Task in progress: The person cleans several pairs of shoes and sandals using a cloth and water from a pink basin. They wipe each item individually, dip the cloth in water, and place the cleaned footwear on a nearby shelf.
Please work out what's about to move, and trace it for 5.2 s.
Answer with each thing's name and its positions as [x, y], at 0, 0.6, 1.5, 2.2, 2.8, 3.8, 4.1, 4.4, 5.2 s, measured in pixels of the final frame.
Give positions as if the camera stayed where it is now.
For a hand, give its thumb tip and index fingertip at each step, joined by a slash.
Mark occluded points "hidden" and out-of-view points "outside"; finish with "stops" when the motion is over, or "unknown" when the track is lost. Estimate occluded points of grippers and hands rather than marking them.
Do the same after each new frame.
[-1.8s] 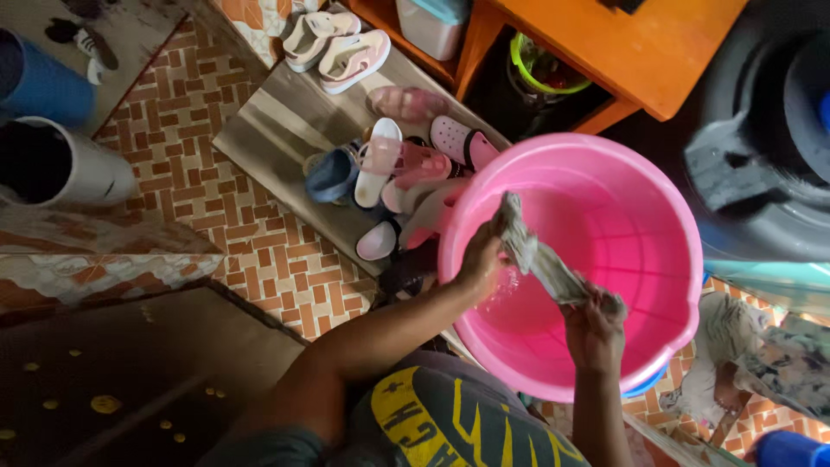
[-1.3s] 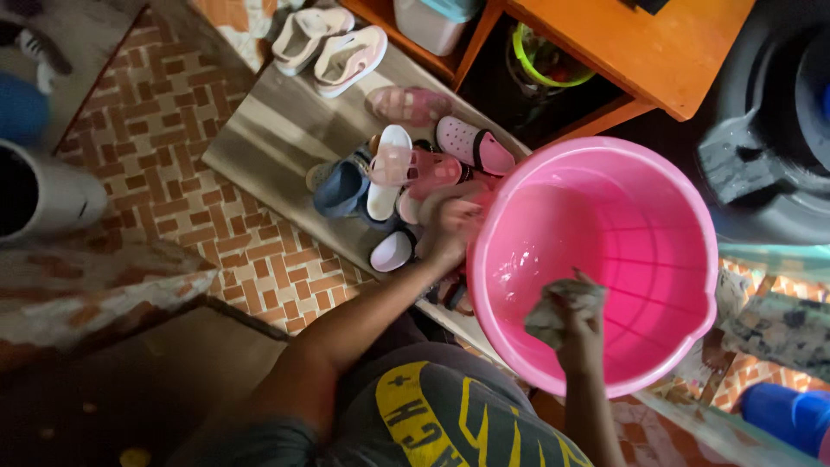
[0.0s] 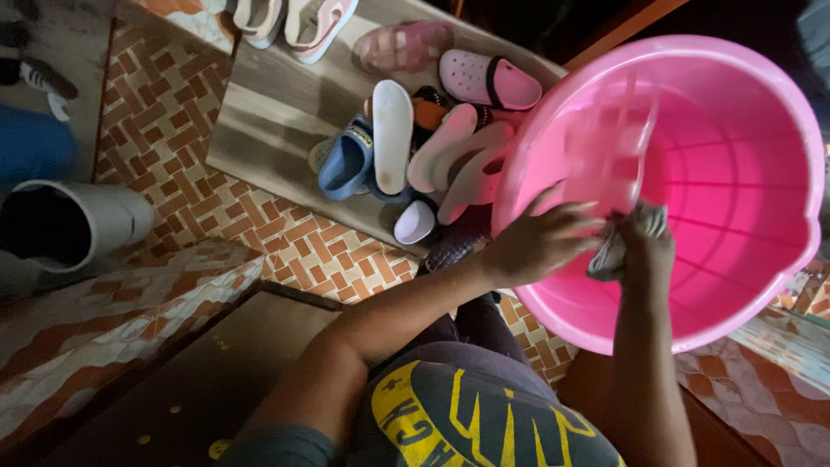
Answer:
grey cloth: [622, 244] [617, 250] [576, 235] [600, 247] [624, 251] [518, 240] [593, 236] [603, 222] [423, 201]
translucent pink sandal: [610, 149] [544, 202] stops
light grey clog: [475, 187] [475, 187] [534, 156] [621, 150] stops
light grey clog: [469, 152] [469, 152] hidden [453, 152] [564, 221] [603, 200] stops
pale pink slide with white sole: [441, 147] [441, 147] [441, 147] [441, 147] [441, 147] [464, 146] [614, 172] [589, 159] [572, 157]
left hand: [571, 236]/[584, 229] [469, 181]/[459, 135] [470, 177]/[465, 136] [431, 158]/[412, 155] [516, 223]/[507, 206] [447, 191]/[442, 187] [501, 204]/[498, 191] [422, 183]/[410, 185] [398, 159]/[397, 164]
right hand: [619, 211]/[626, 198] [608, 239]/[627, 223] [608, 214]/[577, 190] [606, 228]/[598, 224] [644, 227]/[639, 213] [519, 235]/[514, 206] [589, 215]/[593, 199] [603, 202]/[614, 189] [418, 188]/[423, 174]

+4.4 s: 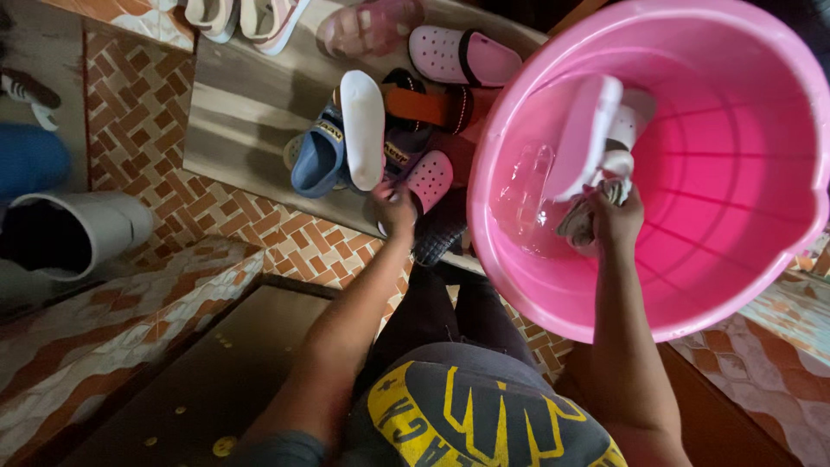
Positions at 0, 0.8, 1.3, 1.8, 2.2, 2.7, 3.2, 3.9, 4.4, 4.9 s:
grey cloth: [590, 214] [402, 198] [469, 206] [576, 247] [488, 230] [432, 269] [505, 255] [650, 329] [644, 278] [488, 88]
pale pink slide with white sole: [363, 128] [368, 124] [479, 95] [632, 187] stops
pink clog with black strap: [420, 189] [420, 189] [420, 189] [420, 189] [414, 168] [411, 177] [407, 185] [617, 226] [701, 178] [701, 178]
left hand: [401, 178]/[390, 180] [377, 152]/[377, 157] [441, 182]/[427, 173] [486, 220]/[479, 209] [420, 164]/[410, 169] [412, 177]/[410, 177] [400, 195]/[401, 185] [683, 284]/[711, 256] [638, 281]/[643, 243] [467, 213]/[463, 194]
right hand: [590, 192]/[602, 177] [395, 185]/[400, 169] [465, 195]/[469, 169] [585, 230]/[590, 207] [486, 224]/[485, 200] [422, 260]/[424, 239] [503, 241]/[505, 216] [659, 303]/[645, 292] [661, 256]/[641, 240] [479, 64]/[485, 58]

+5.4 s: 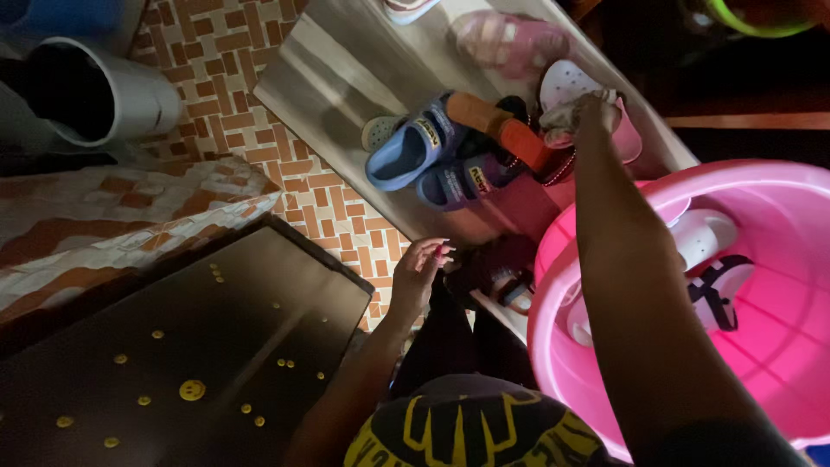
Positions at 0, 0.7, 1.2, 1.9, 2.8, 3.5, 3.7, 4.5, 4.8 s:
grey cloth: [571, 119] [606, 321] [626, 336] [575, 388] outside outside outside outside outside
pink clog with black strap: [590, 110] [601, 223] [647, 346] stops
brown sandal with black strap: [506, 132] [506, 132] [506, 132] [518, 125] [646, 379] outside outside outside outside
left hand: [439, 250]/[441, 237] [526, 270]/[515, 234] [569, 334]/[573, 307] [520, 116]/[493, 93] [500, 309]/[521, 271] outside outside outside outside
right hand: [563, 90]/[575, 88] [575, 308]/[604, 283] [611, 325]/[640, 309] [593, 375]/[582, 345] outside outside outside outside outside

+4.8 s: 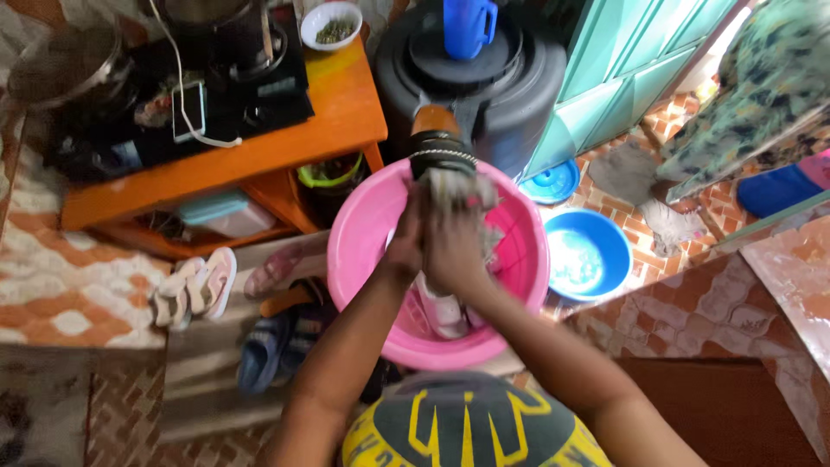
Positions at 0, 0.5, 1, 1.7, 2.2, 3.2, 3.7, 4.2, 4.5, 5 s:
grey cloth: [460, 201] [461, 241] [504, 279] [502, 257] [538, 196] [513, 237] [496, 235] [501, 229] stops
brown sandal with black strap: [438, 169] [440, 182] [461, 217] [497, 205] [475, 234] [470, 264] [476, 272] [490, 264] [486, 261] [479, 263]
left hand: [404, 186]/[460, 183] [417, 189]/[464, 197] [429, 196]/[485, 204] [477, 224]/[505, 231] [471, 257]/[470, 230] [472, 281]/[471, 250] [484, 292]/[484, 270] [477, 283]/[480, 244] [467, 279]/[482, 240] [457, 267]/[474, 245]
right hand: [406, 249]/[431, 213] [427, 275]/[440, 236] [511, 287]/[515, 269] [461, 242]/[482, 218] [515, 220]/[525, 208] [522, 221]/[518, 216] [498, 206]/[490, 202] [509, 198]/[494, 200] [524, 201]/[516, 199] [500, 220]/[492, 208]

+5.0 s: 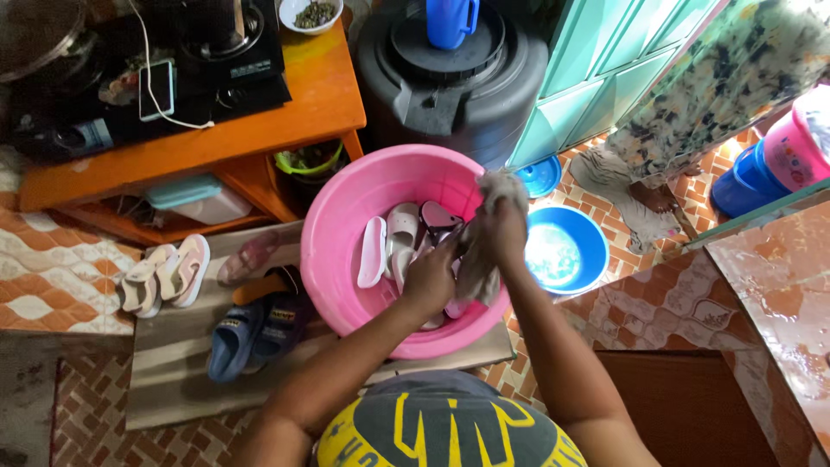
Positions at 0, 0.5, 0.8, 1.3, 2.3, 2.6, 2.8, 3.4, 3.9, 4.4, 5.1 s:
grey cloth: [493, 221] [518, 209] [511, 231] [479, 250] [479, 238] [437, 290] [460, 283] [443, 285] [426, 206] [416, 247] [408, 269]
brown sandal with black strap: [467, 253] [480, 259] [458, 273] [448, 257] [441, 269] [416, 225] [429, 212] [383, 222] [426, 191] [415, 200] [389, 207]
left hand: [445, 254]/[463, 232] [460, 281]/[474, 241] [463, 288]/[471, 258] [442, 249]/[450, 244] [447, 256]/[458, 255] [425, 226]/[430, 220] [418, 220]/[420, 205] [328, 197]/[401, 171] [372, 192]/[441, 180] [361, 189]/[424, 174] [359, 186]/[390, 175]
right hand: [491, 207]/[483, 194] [536, 176]/[515, 184] [497, 222]/[496, 208] [480, 253]/[469, 229] [462, 264]/[457, 248] [428, 316]/[438, 286] [461, 283]/[464, 258] [447, 279]/[445, 265] [397, 257]/[415, 235] [380, 267]/[395, 245] [393, 284]/[396, 258]

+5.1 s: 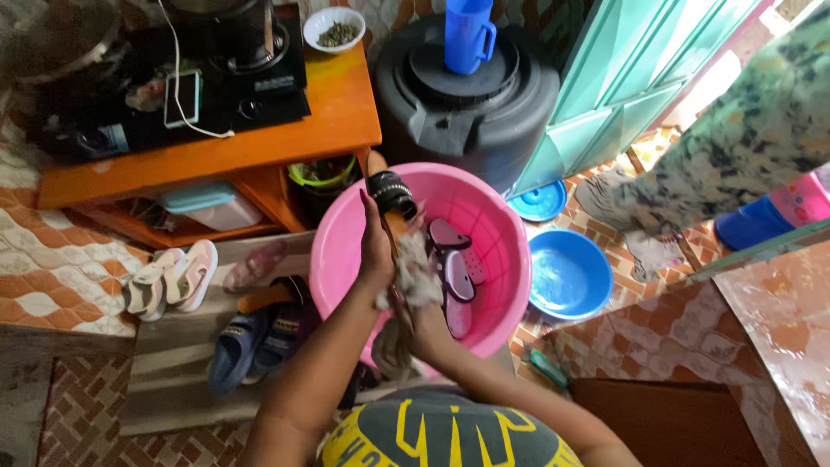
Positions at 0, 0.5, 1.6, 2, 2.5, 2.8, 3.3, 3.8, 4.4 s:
grey cloth: [410, 279] [449, 310] [484, 270] [498, 234] [499, 220] [503, 229] [533, 238] [483, 253] [524, 263]
brown sandal with black strap: [393, 218] [394, 223] [396, 208] [447, 237] [462, 248] [471, 256] [469, 282] [432, 288] [482, 276]
left hand: [366, 196]/[395, 188] [378, 223]/[400, 231] [409, 235]/[408, 212] [447, 270]/[452, 254] [447, 279]/[452, 269] [446, 291]/[450, 284] [452, 315]/[457, 267] [443, 291]/[444, 256] [453, 307]/[467, 261]
right hand: [395, 293]/[399, 267] [434, 304]/[428, 302] [463, 290]/[457, 273] [486, 194]/[485, 172] [485, 202]/[496, 174] [502, 192]/[494, 189] [533, 199]/[526, 217] [461, 279]/[464, 251] [547, 229]/[523, 250]

